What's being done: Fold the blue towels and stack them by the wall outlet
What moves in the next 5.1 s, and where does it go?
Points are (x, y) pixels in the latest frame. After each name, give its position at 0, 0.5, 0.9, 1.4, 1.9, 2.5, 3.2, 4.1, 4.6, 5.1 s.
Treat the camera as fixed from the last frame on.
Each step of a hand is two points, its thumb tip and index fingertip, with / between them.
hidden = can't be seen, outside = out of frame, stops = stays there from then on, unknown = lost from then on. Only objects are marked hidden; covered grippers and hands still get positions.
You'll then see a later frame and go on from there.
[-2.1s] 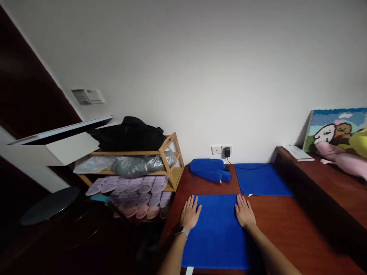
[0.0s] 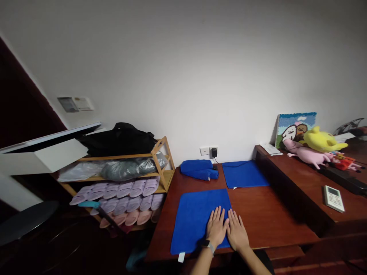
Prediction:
left hand: (227, 221)/(224, 209) (188, 233)/(184, 219) (190, 232)/(186, 219) (222, 224)/(219, 211) (190, 227)/(185, 216) (218, 210)/(214, 199) (192, 213)/(188, 203) (205, 200)/(202, 192) (190, 201)/(185, 194) (211, 198)/(209, 189)
right hand: (227, 224)/(228, 212) (227, 225)/(229, 213) (228, 236)/(229, 222) (227, 236)/(229, 222) (225, 218)/(228, 208) (224, 210)/(226, 201) (222, 198)/(223, 191) stops

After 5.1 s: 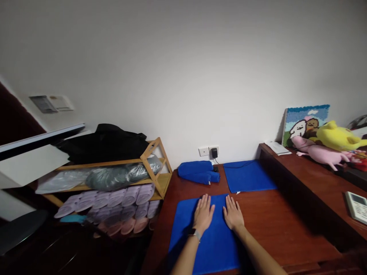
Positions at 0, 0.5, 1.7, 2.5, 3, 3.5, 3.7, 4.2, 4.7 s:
left hand: (212, 207)/(210, 196) (200, 215)/(195, 205) (205, 209)/(201, 199) (188, 211)/(183, 202) (203, 226)/(198, 213) (186, 232)/(181, 219) (188, 230)/(181, 218) (218, 238)/(214, 221) (185, 242)/(178, 228)
right hand: (224, 207)/(226, 197) (224, 207)/(227, 197) (223, 204)/(225, 195) (224, 212)/(226, 201) (224, 212)/(226, 201) (227, 224)/(229, 211) (229, 232)/(231, 218) (229, 232)/(231, 217) (230, 238)/(231, 223)

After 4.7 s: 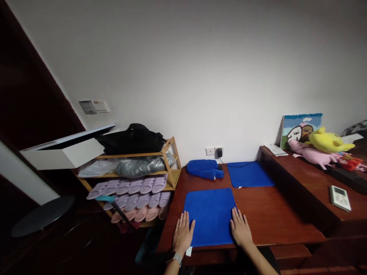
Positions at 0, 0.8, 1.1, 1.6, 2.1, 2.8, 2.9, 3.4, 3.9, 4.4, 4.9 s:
left hand: (194, 221)/(188, 211) (229, 226)/(227, 213) (198, 229)/(193, 217) (193, 231)/(189, 218) (228, 213)/(225, 203) (196, 216)/(191, 206) (196, 216)/(191, 205) (224, 208)/(220, 198) (198, 209)/(193, 200) (206, 203)/(201, 195) (210, 198)/(206, 192)
right hand: (231, 220)/(233, 209) (232, 226)/(233, 215) (232, 226)/(233, 215) (230, 214)/(231, 205) (230, 214)/(231, 205) (229, 204)/(230, 197) (228, 204)/(230, 196) (228, 204)/(229, 196) (227, 198)/(229, 191) stops

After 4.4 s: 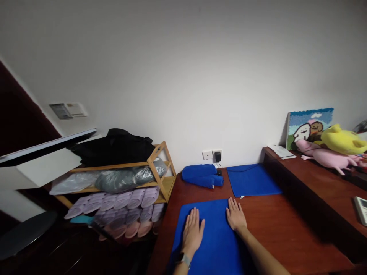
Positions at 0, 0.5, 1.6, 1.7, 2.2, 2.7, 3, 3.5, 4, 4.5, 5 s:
left hand: (204, 220)/(198, 209) (208, 213)/(204, 204) (227, 222)/(224, 209) (218, 224)/(214, 212) (189, 230)/(184, 217) (196, 224)/(190, 213) (224, 212)/(220, 202) (192, 214)/(186, 205) (197, 211)/(192, 202) (214, 229)/(209, 215) (194, 234)/(186, 222)
right hand: (227, 208)/(229, 198) (227, 208)/(229, 198) (229, 217)/(229, 206) (229, 216)/(230, 206) (226, 210)/(228, 201) (226, 208)/(228, 198) (227, 208)/(228, 199) (226, 207)/(228, 198) (227, 214)/(229, 204) (228, 214)/(230, 204) (231, 229)/(232, 216)

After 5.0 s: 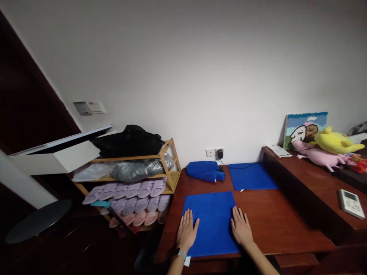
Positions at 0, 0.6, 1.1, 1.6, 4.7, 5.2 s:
blue towel with white tag: (210, 222) (208, 222) (210, 223) (208, 224) (203, 231) (254, 259)
left hand: (198, 220)/(191, 210) (229, 232)/(223, 217) (196, 241)/(191, 227) (236, 243)/(233, 226) (166, 261)/(173, 250) (203, 217)/(205, 216)
right hand: (231, 216)/(233, 206) (233, 227)/(233, 215) (234, 233)/(234, 220) (234, 242)/(231, 228) (242, 255)/(232, 252) (298, 221)/(287, 216)

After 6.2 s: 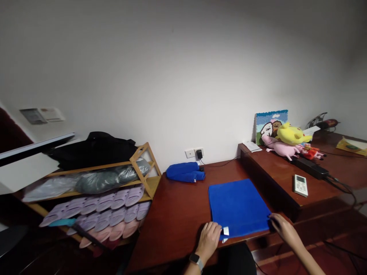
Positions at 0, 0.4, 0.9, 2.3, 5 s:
blue towel with white tag: (239, 207) (239, 208) (239, 209) (232, 175) (232, 175)
blue towel with white tag: (183, 170) (183, 170) (183, 170) (181, 172) (182, 226)
left hand: (218, 231)/(222, 231) (220, 239)/(222, 242) (224, 243)/(224, 238) (164, 215)/(166, 207) unknown
right hand: (271, 221)/(268, 219) (272, 226)/(269, 225) (239, 217)/(238, 206) (193, 165)/(194, 165) (203, 238)/(195, 235)

